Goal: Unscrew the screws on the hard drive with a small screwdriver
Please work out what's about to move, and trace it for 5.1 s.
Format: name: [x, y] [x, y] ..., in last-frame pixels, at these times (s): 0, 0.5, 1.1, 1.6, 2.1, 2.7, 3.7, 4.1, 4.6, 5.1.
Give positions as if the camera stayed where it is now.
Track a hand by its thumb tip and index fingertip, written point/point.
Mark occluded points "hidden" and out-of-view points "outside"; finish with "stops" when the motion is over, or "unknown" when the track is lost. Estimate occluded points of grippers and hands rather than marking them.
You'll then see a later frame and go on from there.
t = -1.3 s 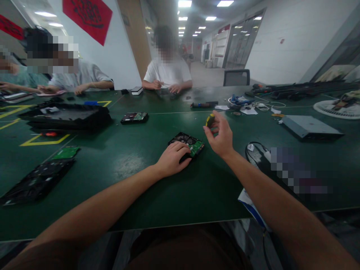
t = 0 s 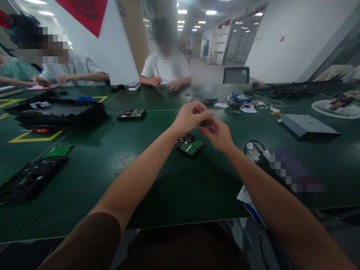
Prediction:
left hand: [212, 112]/[206, 114] [209, 109]/[208, 116] [205, 109]/[206, 113] [209, 112]/[208, 113] [211, 112]/[212, 116] [212, 110]/[212, 117] [209, 112]/[208, 114] [210, 114]/[212, 116] [210, 115]/[211, 119] [207, 113]/[209, 113]
right hand: [200, 129]/[202, 121] [201, 128]/[202, 126] [199, 129]/[197, 127] [200, 130]/[198, 127] [199, 131]/[203, 128] [200, 131]/[203, 128] [201, 130]/[200, 127] stops

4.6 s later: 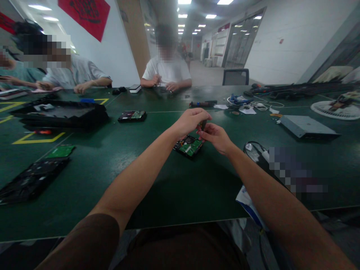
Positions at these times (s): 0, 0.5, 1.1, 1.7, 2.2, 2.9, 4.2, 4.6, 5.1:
left hand: [209, 116]/[210, 120] [205, 114]/[208, 114] [207, 116]/[210, 115] [212, 115]/[214, 119] [209, 112]/[208, 117] [211, 114]/[209, 117] [206, 111]/[207, 114] [211, 114]/[211, 116] [207, 111]/[204, 113]

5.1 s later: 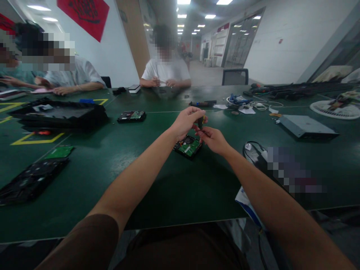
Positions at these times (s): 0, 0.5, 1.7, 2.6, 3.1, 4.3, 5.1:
small yellow and black screwdriver: [200, 124] [200, 123] [200, 124] [200, 125] [203, 126] [204, 126] [226, 121]
left hand: [206, 111]/[203, 113] [203, 110]/[208, 112] [205, 112]/[206, 114] [207, 113]/[205, 115] [210, 115]/[210, 117] [200, 107]/[203, 107] [181, 159]/[185, 145]
right hand: [198, 133]/[196, 135] [199, 129]/[198, 127] [202, 127]/[199, 127] [202, 126]/[199, 127] [200, 129]/[203, 129] [199, 131]/[204, 126] [219, 117]/[221, 120]

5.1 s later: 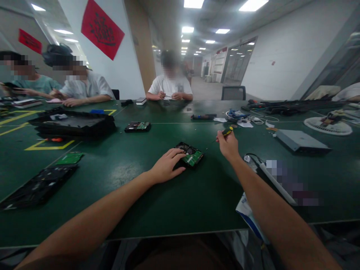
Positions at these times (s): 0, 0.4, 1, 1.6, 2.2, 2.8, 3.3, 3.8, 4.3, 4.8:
small yellow and black screwdriver: [226, 134] [214, 142] [212, 149] [209, 148] [211, 145] [210, 147] [209, 149] [210, 148] [210, 148] [204, 152]
left hand: [185, 169]/[188, 155] [186, 165]/[186, 152] [185, 162]/[185, 151] [185, 162]/[186, 151] [189, 166]/[191, 144] [182, 169]/[178, 150] [184, 167]/[179, 149] [184, 168]/[179, 150] [187, 174]/[183, 152] [187, 174]/[192, 158]
right hand: [219, 131]/[221, 133] [208, 141]/[209, 137] [207, 150]/[208, 148] [208, 150]/[207, 148] [209, 147]/[209, 141] [212, 144]/[210, 141] [207, 148]/[208, 148] [208, 149]/[209, 149] [207, 149]/[208, 149] [199, 154]/[196, 154]

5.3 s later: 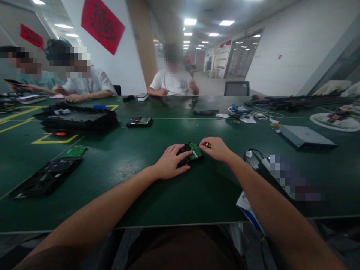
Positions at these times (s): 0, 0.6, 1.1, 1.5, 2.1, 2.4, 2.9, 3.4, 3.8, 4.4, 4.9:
small yellow and black screwdriver: [209, 146] [220, 129] [207, 134] [213, 128] [205, 133] [207, 131] [205, 133] [206, 133] [204, 134] [202, 132] [201, 128]
right hand: [201, 146]/[200, 147] [215, 128]/[216, 122] [203, 137]/[204, 123] [209, 132]/[218, 116] [202, 137]/[207, 121] [203, 136]/[210, 119] [202, 138]/[207, 121] [202, 137]/[207, 120] [201, 136]/[205, 120] [197, 136]/[202, 121] [200, 128]/[200, 120]

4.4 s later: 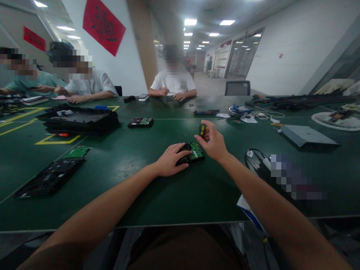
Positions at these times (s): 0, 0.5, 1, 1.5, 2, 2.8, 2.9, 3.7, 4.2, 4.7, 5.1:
right hand: [198, 136]/[202, 121] [200, 129]/[201, 121] [198, 122]/[197, 122] [202, 123]/[202, 124] [197, 123]/[198, 124] [202, 124]/[203, 121] [203, 125]/[204, 121] [200, 135]/[204, 119] [202, 134]/[207, 120] stops

